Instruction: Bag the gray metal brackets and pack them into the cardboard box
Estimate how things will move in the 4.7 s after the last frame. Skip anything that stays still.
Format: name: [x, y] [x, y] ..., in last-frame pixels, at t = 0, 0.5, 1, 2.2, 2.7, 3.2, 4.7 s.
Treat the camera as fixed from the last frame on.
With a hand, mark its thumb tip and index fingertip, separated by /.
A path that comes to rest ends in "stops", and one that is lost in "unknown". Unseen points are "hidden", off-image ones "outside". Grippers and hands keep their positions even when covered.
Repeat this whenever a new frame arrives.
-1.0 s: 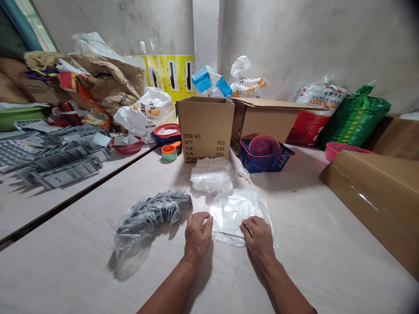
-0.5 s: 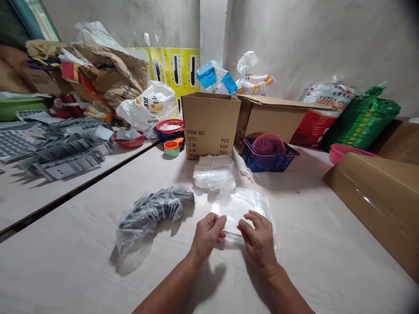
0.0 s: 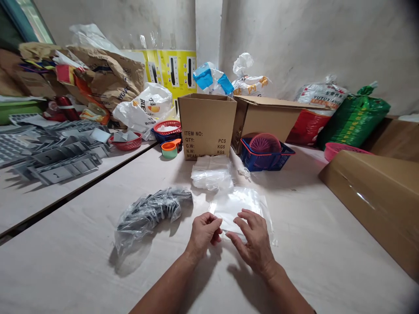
stack of clear plastic bags: [239, 212] [239, 214] [239, 214] [241, 214] [241, 212] [239, 214] [240, 220]
left hand: [223, 217]/[218, 225] [227, 220]/[220, 231] [228, 223]/[221, 235] [218, 226]/[222, 213] [223, 228]/[226, 230] [216, 230]/[222, 222] [220, 227]/[226, 222]
right hand: [232, 232]/[235, 222] [243, 224]/[241, 223] [237, 226]/[241, 225] [235, 233]/[231, 237] [243, 229]/[238, 223] [253, 216]/[252, 221] [259, 212]/[260, 215]

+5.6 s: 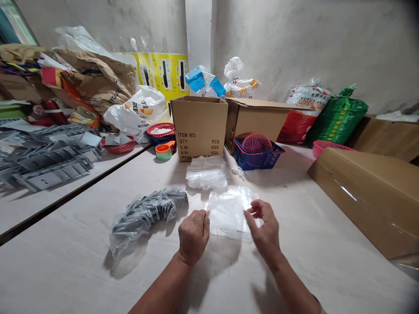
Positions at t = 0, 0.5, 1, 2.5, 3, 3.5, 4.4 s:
left hand: [207, 216]/[208, 216] [213, 220]/[213, 226] [212, 217]/[208, 220] [205, 221]/[208, 220] [205, 219]/[206, 216] [209, 222]/[210, 223] [211, 220]/[212, 219]
right hand: [247, 213]/[252, 205] [238, 224]/[236, 215] [240, 218]/[241, 211] [233, 229]/[234, 218] [241, 222]/[239, 215] [243, 221]/[240, 212] [238, 223]/[236, 219]

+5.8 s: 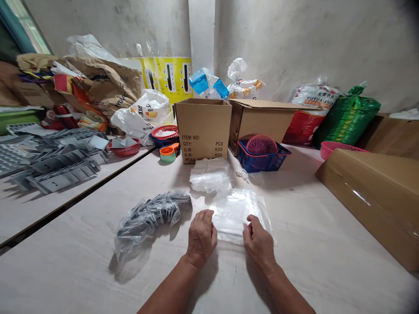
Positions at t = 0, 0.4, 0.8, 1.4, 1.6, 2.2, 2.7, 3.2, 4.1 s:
stack of clear plastic bags: [238, 217] [238, 217] [237, 217] [236, 218] [242, 223] [242, 228] [242, 228] [238, 217] [240, 216]
left hand: [210, 225]/[216, 212] [215, 223]/[216, 217] [211, 225]/[217, 217] [213, 219]/[215, 220] [217, 223]/[220, 223] [223, 233]/[230, 234] [221, 228]/[226, 228] [210, 223]/[212, 223] [215, 227]/[217, 227]
right hand: [247, 225]/[247, 220] [243, 226]/[244, 221] [243, 232]/[243, 217] [255, 223]/[256, 207] [270, 208]/[264, 207] [261, 219]/[262, 229] [266, 210]/[265, 217] [230, 236]/[237, 221] [241, 228]/[242, 223]

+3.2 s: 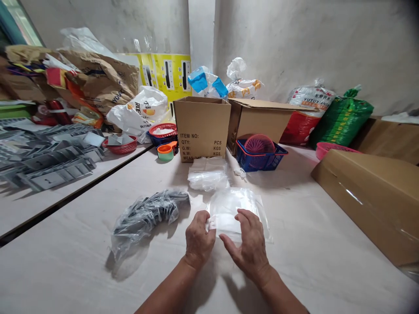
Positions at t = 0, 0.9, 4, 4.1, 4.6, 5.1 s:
gray metal bracket: hidden hidden [123, 224] [163, 246] [224, 263] [213, 245]
left hand: [209, 221]/[210, 221] [213, 225]/[215, 224] [106, 225]/[103, 234] [150, 239]/[146, 253] [217, 253]/[210, 264] [202, 236]/[198, 247]
right hand: [228, 234]/[236, 218] [239, 226]/[240, 221] [234, 226]/[239, 226] [233, 227]/[237, 227] [231, 228]/[234, 229] [231, 234]/[230, 229]

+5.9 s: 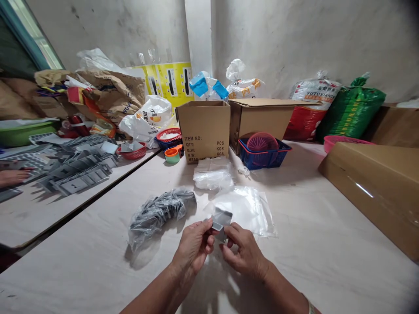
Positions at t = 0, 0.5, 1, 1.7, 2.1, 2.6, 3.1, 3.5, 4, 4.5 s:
gray metal bracket: [221, 223] [226, 219] [224, 224] [225, 223] [220, 232] [216, 225] [220, 224] [227, 234] [229, 236] [227, 234]
single clear plastic bag: [223, 222] [223, 218] [221, 223] [224, 228] [221, 230] [220, 228] [223, 231] [227, 237] [228, 234] [226, 233]
left hand: [215, 218]/[212, 226] [208, 215]/[203, 210] [210, 217]/[210, 220] [219, 231]/[215, 233] [217, 229]/[213, 235] [212, 222]/[209, 227] [220, 231]/[215, 237] [221, 245]/[221, 240] [212, 227]/[209, 235] [213, 226]/[210, 232]
right hand: [228, 245]/[223, 240] [235, 227]/[236, 235] [231, 230]/[230, 235] [232, 227]/[229, 230] [232, 226]/[231, 229] [232, 223]/[235, 221] [242, 234]/[238, 234] [237, 228]/[240, 232] [242, 223]/[247, 231] [240, 227]/[239, 233]

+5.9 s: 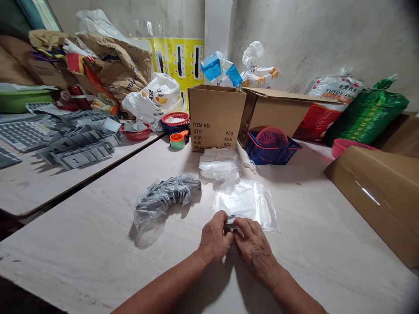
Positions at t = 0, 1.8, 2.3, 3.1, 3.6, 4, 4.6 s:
left hand: [226, 234]/[226, 227] [185, 180]/[183, 182] [183, 182]/[183, 182] [183, 183]/[183, 182] [174, 175]/[173, 169] [147, 222]/[134, 201] [149, 214]/[144, 201]
right hand: [237, 235]/[230, 232] [190, 203]/[194, 189] [190, 201]/[195, 187] [188, 198]/[193, 188] [184, 199]/[192, 191] [178, 202]/[187, 188] [172, 205]/[185, 190]

